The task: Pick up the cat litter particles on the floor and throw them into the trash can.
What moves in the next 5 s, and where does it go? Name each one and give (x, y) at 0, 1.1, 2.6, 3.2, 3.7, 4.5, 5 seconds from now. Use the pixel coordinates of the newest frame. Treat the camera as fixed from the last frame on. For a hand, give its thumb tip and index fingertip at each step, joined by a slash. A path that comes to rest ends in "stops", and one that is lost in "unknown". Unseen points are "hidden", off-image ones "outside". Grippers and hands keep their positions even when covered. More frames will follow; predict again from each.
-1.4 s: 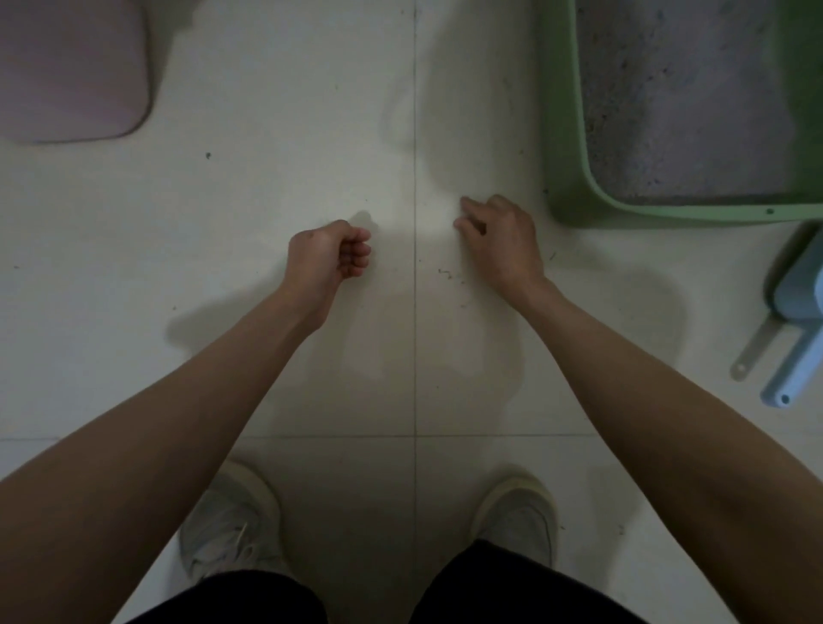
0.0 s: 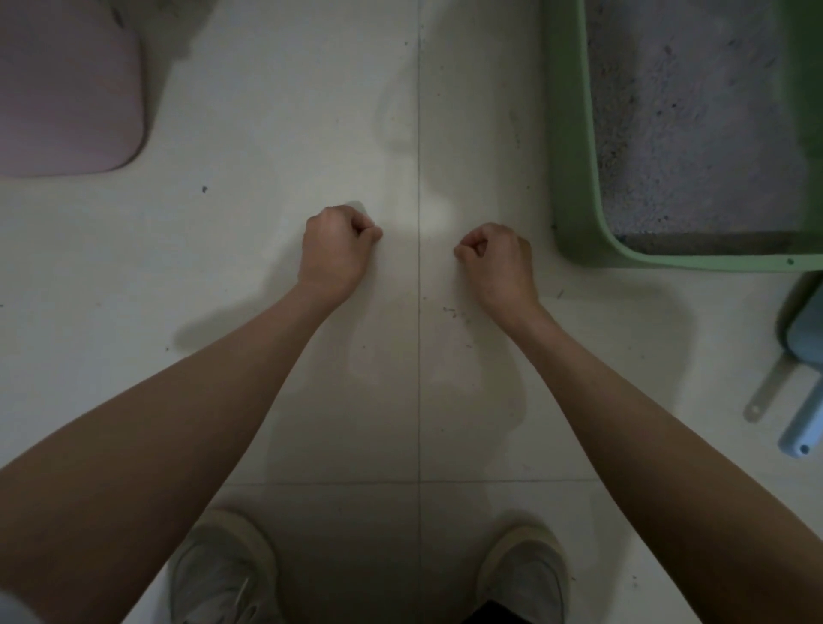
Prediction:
bunch of cat litter particles: hidden hidden (494, 353) (507, 339) (488, 333) hidden hidden
left hand: (373, 223)/(369, 229) (351, 242)/(356, 244) (318, 341)/(314, 339) (388, 320)/(379, 309) (398, 295)/(395, 298) unknown
right hand: (463, 243)/(462, 245) (515, 208)/(510, 206) (477, 348)/(475, 339) (479, 326)/(473, 343) (484, 319)/(475, 316) unknown

